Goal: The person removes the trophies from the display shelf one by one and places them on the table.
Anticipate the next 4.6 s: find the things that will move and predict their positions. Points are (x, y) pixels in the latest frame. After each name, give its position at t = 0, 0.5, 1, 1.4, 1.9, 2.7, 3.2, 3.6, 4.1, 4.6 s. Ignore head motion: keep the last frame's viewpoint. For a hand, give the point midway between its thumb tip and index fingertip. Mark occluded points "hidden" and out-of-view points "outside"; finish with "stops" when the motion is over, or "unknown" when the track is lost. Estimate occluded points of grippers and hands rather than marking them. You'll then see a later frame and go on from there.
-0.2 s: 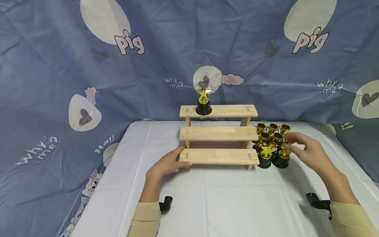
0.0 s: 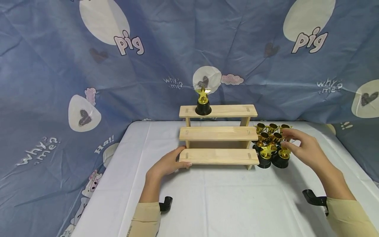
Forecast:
right hand: (276, 136) (264, 132) (254, 129) (246, 126) (237, 120) (225, 113) (219, 108) (215, 104) (209, 97) (205, 95)

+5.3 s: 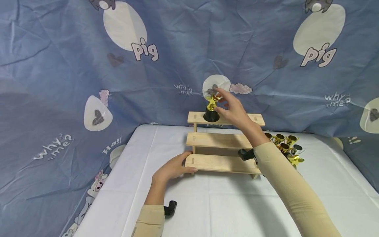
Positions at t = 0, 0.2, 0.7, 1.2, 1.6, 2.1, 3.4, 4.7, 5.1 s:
gold star trophy with black base: (211, 111) (212, 111) (212, 111) (211, 111) (211, 114) (211, 114) (216, 117) (224, 121) (225, 123)
right hand: (210, 99) (209, 100) (208, 100) (208, 101) (208, 102) (208, 103) (212, 104) (221, 108) (221, 111)

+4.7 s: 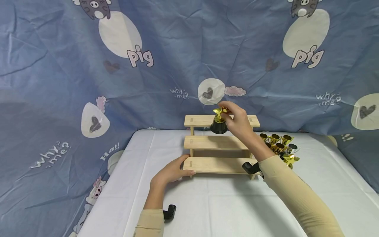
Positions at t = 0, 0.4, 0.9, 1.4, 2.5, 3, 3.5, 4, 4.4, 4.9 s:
gold star trophy with black base: (219, 122) (220, 125) (223, 126) (228, 127) (240, 130) (245, 132) (249, 133) (256, 134) (262, 135) (269, 137)
right hand: (216, 110) (216, 113) (220, 114) (226, 116) (238, 117) (243, 119) (248, 120) (255, 121) (262, 122) (270, 123)

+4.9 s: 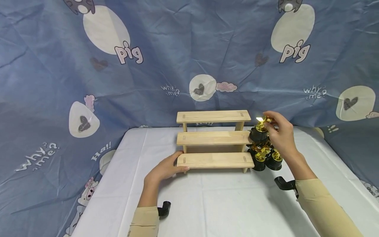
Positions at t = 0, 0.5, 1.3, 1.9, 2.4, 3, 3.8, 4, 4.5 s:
gold star trophy with black base: (259, 131) (267, 131) (276, 131) (284, 133) (291, 135) (296, 138) (300, 143) (301, 144) (301, 147)
right hand: (260, 118) (268, 118) (278, 119) (287, 120) (294, 122) (300, 125) (305, 131) (306, 131) (306, 134)

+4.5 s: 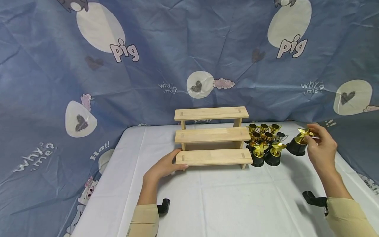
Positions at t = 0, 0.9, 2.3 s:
gold star trophy with black base: (299, 142) (291, 150) hidden
right hand: (303, 130) (292, 139) unknown

